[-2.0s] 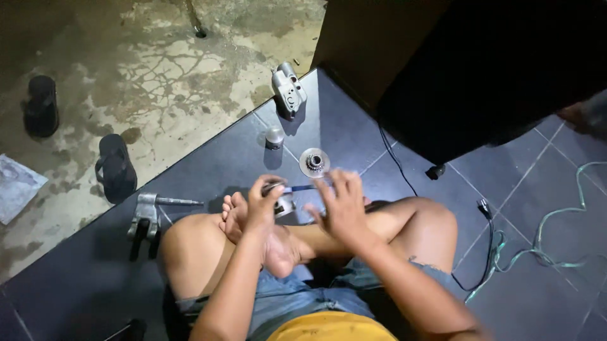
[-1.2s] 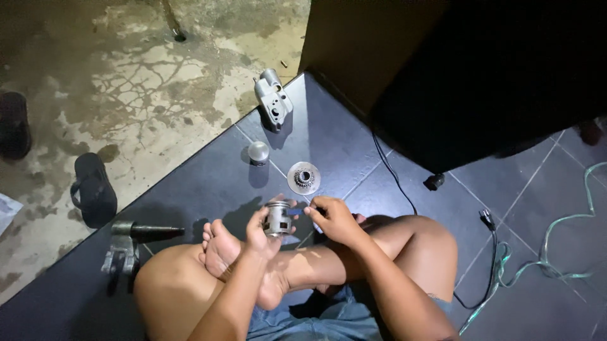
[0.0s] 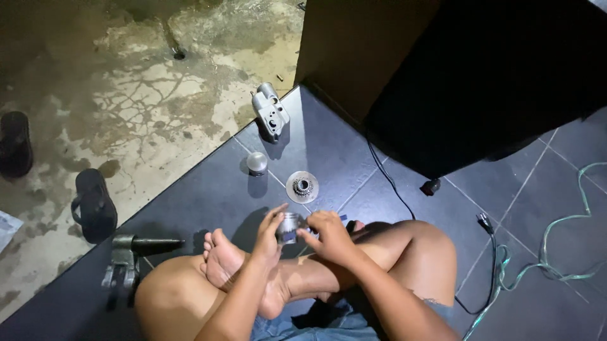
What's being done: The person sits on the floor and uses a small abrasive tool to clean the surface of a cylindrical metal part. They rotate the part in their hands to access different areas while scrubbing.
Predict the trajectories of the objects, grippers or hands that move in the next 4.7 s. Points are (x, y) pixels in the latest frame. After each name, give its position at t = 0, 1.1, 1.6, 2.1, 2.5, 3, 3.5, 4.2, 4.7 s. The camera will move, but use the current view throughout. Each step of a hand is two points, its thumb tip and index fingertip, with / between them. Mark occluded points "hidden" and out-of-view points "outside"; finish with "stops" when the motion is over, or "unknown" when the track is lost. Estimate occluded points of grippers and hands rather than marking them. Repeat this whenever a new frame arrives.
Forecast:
right hand: (299, 234)/(311, 230) (296, 241)/(307, 238) (303, 217)/(315, 220) (297, 224)/(310, 224) (304, 219)/(318, 220) (293, 230)/(307, 227) (299, 221)/(315, 222) (304, 214)/(317, 219) (297, 222)/(312, 223)

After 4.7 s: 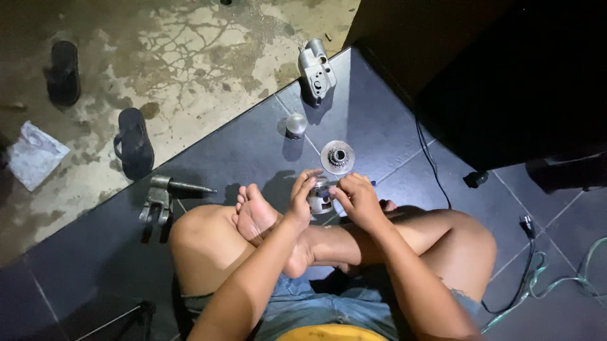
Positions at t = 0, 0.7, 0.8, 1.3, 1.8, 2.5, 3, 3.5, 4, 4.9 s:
right hand: (331, 191)/(345, 194) (340, 182)/(351, 187) (333, 187)/(345, 189) (335, 186)/(346, 188) (330, 190)/(345, 192) (337, 180)/(352, 187) (330, 183)/(342, 187) (322, 193)/(337, 196) (330, 183)/(344, 190) (332, 187)/(339, 189)

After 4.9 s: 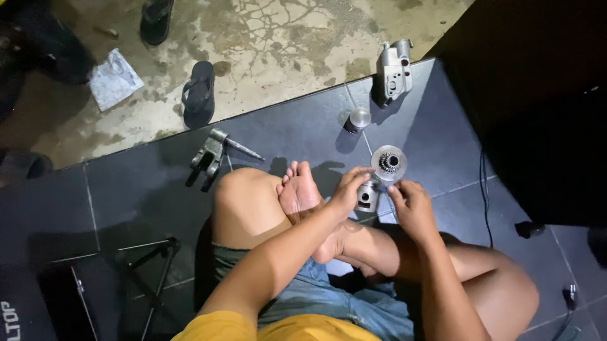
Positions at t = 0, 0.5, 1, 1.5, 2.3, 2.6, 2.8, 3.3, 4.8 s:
right hand: (389, 188)/(394, 193) (394, 189)/(400, 191) (388, 193)/(393, 192) (386, 192)/(392, 192) (393, 191)/(397, 191) (388, 194)/(393, 194) (394, 190)/(397, 191) (393, 190)/(398, 190) (401, 195)/(403, 198)

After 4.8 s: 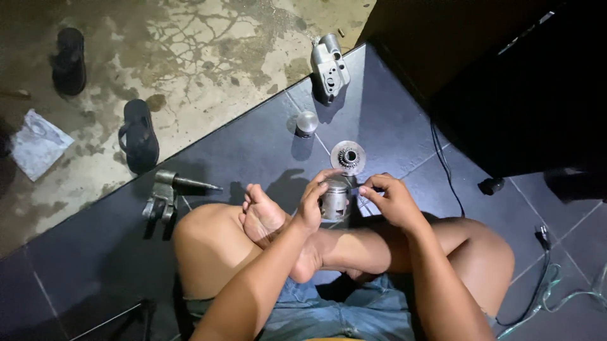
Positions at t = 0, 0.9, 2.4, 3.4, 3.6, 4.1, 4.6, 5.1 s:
left hand: (323, 184)/(340, 171) (337, 192)/(339, 167) (337, 195)/(341, 173) (335, 186)/(331, 165) (331, 181)/(333, 165) (319, 174)/(330, 164) (321, 176)/(331, 165) (323, 177)/(336, 167)
right hand: (361, 190)/(364, 193) (357, 192)/(363, 192) (357, 192)/(362, 193) (354, 195)/(359, 195) (351, 192)/(356, 191) (349, 191)/(356, 190) (354, 189)/(361, 189) (353, 187)/(358, 188)

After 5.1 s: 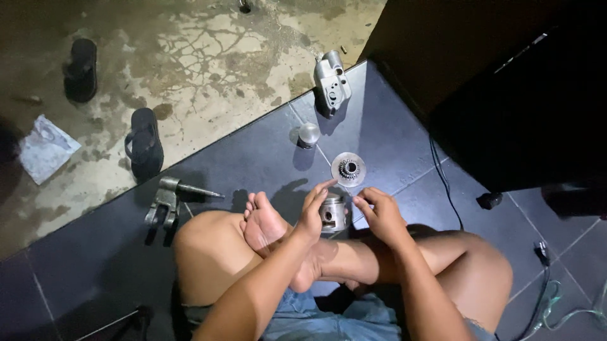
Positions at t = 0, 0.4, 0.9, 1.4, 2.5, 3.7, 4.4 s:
left hand: (325, 190)/(338, 180) (323, 194)/(332, 181) (326, 196)/(335, 182) (332, 193)/(333, 183) (326, 189)/(333, 196) (331, 192)/(338, 197) (334, 193)/(340, 197)
right hand: (354, 200)/(359, 202) (347, 204)/(353, 201) (348, 209)/(356, 208) (345, 209)/(351, 204) (351, 207)/(357, 204) stops

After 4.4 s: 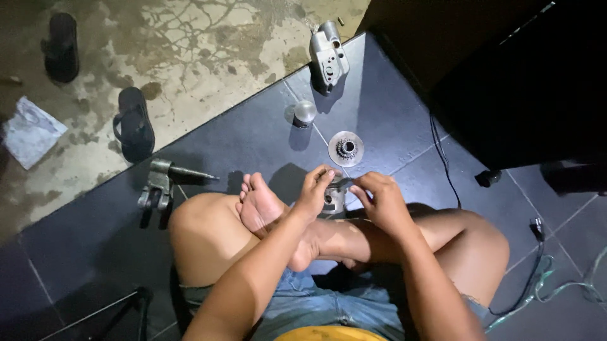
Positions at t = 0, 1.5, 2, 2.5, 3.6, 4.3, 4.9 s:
left hand: (332, 173)/(339, 177) (327, 177)/(336, 176) (326, 174)/(333, 170) (319, 171)/(330, 165) (328, 170)/(328, 156) stops
right hand: (351, 189)/(356, 186) (352, 190)/(357, 188) (353, 188)/(357, 187) (349, 189)/(354, 186) (355, 185)/(360, 184) (344, 191)/(350, 188) (340, 194)/(347, 191)

